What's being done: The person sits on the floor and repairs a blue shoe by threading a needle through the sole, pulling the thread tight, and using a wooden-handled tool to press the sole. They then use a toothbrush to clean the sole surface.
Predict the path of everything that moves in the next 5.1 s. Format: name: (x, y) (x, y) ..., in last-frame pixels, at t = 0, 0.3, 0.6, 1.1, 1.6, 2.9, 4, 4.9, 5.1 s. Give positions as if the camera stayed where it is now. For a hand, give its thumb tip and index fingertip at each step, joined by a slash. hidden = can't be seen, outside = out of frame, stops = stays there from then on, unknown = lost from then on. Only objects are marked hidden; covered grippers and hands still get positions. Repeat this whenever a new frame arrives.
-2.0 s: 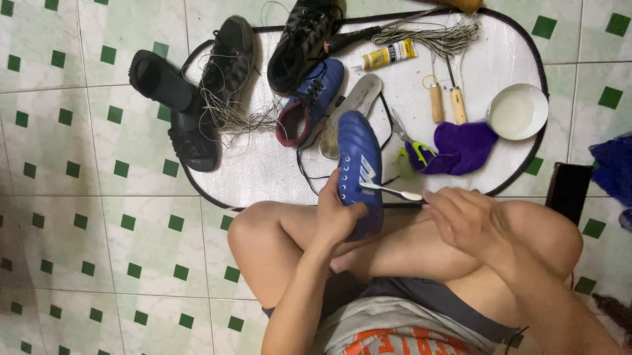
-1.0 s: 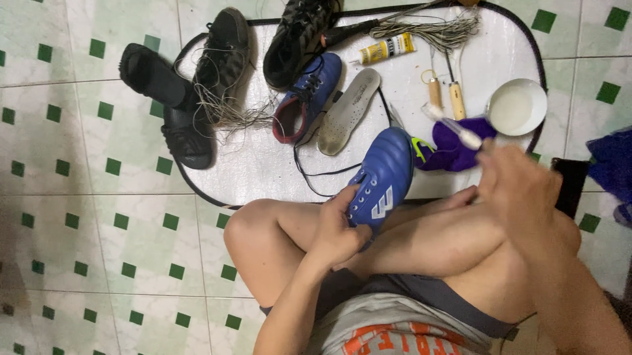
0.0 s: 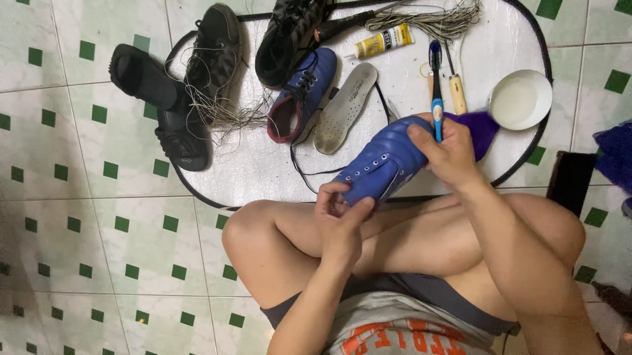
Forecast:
blue shoe without laces: (385, 163) (388, 167) (394, 169) (367, 165) (347, 184) (341, 196) (356, 155) (354, 147) (356, 147)
blue and white toothbrush: (436, 94) (443, 106) (489, 119) (459, 94) (391, 186) (464, 71) (411, 108) stops
thin needle awl with tan wooden handle: (431, 85) (431, 85) (431, 85) (431, 85) (431, 85) (431, 85) (438, 135) (382, 171) (379, 173)
left hand: (369, 200)/(345, 190) (360, 199)/(341, 184) (360, 202)/(337, 196) (385, 197)/(354, 154) (322, 200)/(365, 179) (323, 206)/(353, 190) (325, 163)/(359, 119) (326, 167)/(349, 125) (327, 165)/(352, 127)
right hand: (411, 125)/(411, 126) (413, 128)/(413, 123) (438, 135)/(430, 127) (444, 135)/(416, 131) (423, 196)/(415, 181) (469, 96)/(472, 80) (437, 146)/(426, 132) (400, 198)/(373, 168) (399, 201)/(370, 170)

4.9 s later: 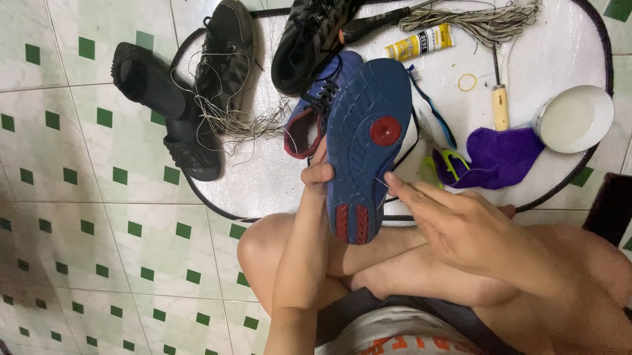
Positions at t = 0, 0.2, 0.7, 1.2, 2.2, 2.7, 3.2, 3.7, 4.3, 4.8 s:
thin needle awl with tan wooden handle: (397, 188) (393, 189) (393, 188) (396, 194) (397, 187) (397, 179) (395, 182) (394, 183) (398, 181) (402, 169)
left hand: (333, 171)/(360, 121) (334, 168)/(363, 124) (341, 172)/(372, 133) (340, 174)/(363, 137) (349, 176)/(358, 145) (351, 173)/(360, 139) (346, 172)/(354, 139) (349, 169)/(363, 130) (349, 170)/(357, 137) (353, 177)/(357, 129)
right hand: (416, 213)/(387, 178) (413, 214)/(382, 180) (414, 208)/(388, 182) (414, 208)/(391, 191) (411, 207)/(395, 181) (409, 202)/(394, 178) (403, 202)/(393, 178) (404, 204)/(389, 179) (406, 201)/(392, 179) (407, 187)/(389, 171)

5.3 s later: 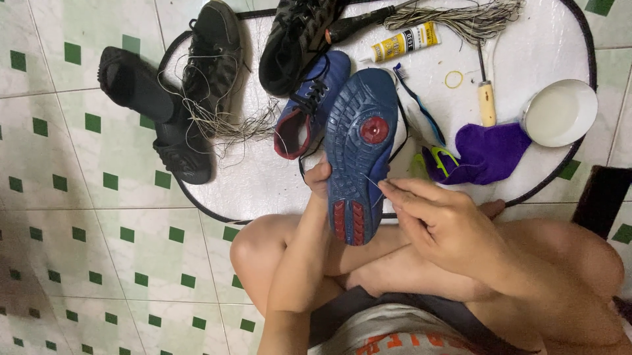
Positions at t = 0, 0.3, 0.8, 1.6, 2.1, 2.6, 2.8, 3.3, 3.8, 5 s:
blue shoe without laces: (359, 154) (367, 156) (370, 160) (376, 163) (373, 161) (379, 165) (377, 162) stops
left hand: (334, 173)/(349, 123) (336, 173)/(354, 122) (338, 169)/(367, 135) (341, 176)/(370, 137) (337, 173)/(368, 138) (344, 179)/(374, 150) (341, 177)/(368, 132) (340, 176)/(370, 138) (336, 173)/(358, 128) (338, 180)/(364, 140)
right hand: (398, 204)/(379, 194) (402, 202)/(383, 195) (404, 210)/(383, 186) (410, 211)/(386, 197) (408, 214)/(385, 204) (409, 210)/(385, 196) (406, 206)/(382, 187) (410, 211)/(387, 204) (408, 208)/(386, 190) (410, 209)/(383, 196)

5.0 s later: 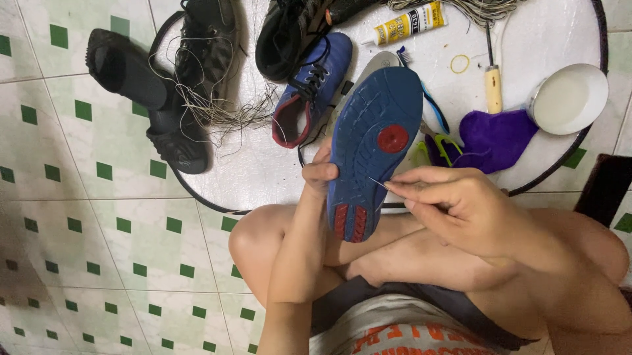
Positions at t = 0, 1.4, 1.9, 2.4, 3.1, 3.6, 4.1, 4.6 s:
blue shoe without laces: (373, 152) (353, 137) (358, 138) (355, 137) (355, 139) (372, 146) stops
thin needle awl with tan wooden handle: (390, 189) (382, 180) (387, 173) (384, 175) (387, 173) stops
left hand: (336, 171)/(364, 129) (333, 164)/(345, 120) (344, 168)/(352, 132) (337, 167)/(345, 132) (333, 163)/(347, 128) (343, 163)/(364, 119) stops
right hand: (411, 202)/(384, 188) (399, 199)/(380, 179) (398, 190)/(385, 171) (400, 193)/(383, 172) (404, 192)/(385, 169) (410, 197)/(387, 180) (411, 198)/(385, 181) (406, 192)/(385, 170)

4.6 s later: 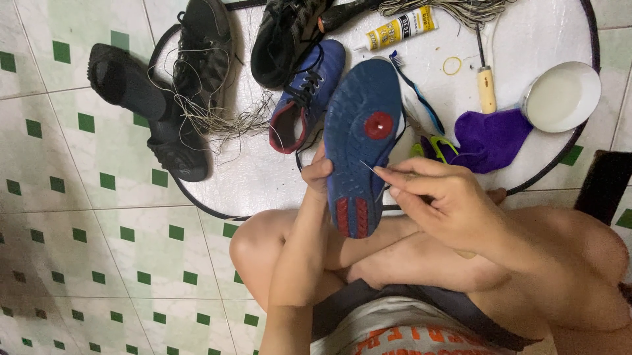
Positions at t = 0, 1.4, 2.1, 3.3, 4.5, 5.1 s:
blue shoe without laces: (362, 145) (373, 163) (369, 165) (359, 169) (341, 160) (327, 171)
thin needle awl with tan wooden handle: (379, 175) (463, 200) (433, 208) (400, 215) hidden (418, 97)
thick metal tool with pale wooden handle: (485, 76) (485, 76) (485, 76) (485, 76) (485, 76) (469, 39)
left hand: (331, 166)/(351, 119) (338, 173)/(368, 132) (342, 176)/(368, 141) (329, 182)/(351, 146) (317, 179)/(335, 138) (303, 188)/(312, 156)
right hand: (395, 190)/(375, 169) (466, 172)/(466, 127) (488, 221)/(482, 220) (410, 231)/(393, 233) (449, 167)/(440, 124) (463, 50)/(475, 46)

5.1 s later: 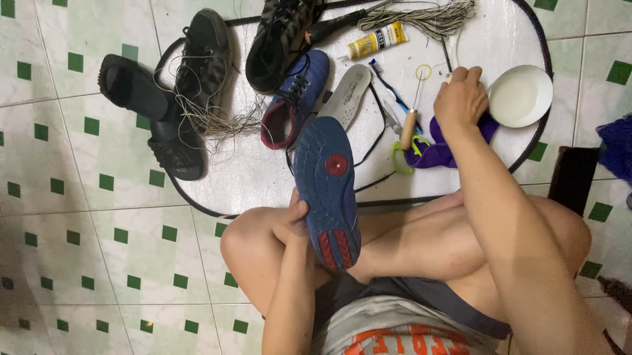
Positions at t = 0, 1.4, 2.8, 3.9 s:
blue shoe without laces: (327, 190) (350, 189) (356, 191) (354, 193)
thick metal tool with pale wooden handle: (450, 75) (359, 221) (379, 225) (378, 227)
left hand: (305, 206)/(313, 176) (321, 200)/(345, 164) (326, 205)/(352, 169) (327, 205)/(350, 171)
right hand: (447, 84)/(457, 80) (414, 250)/(380, 217) (437, 253)/(397, 224) (433, 247)/(388, 219)

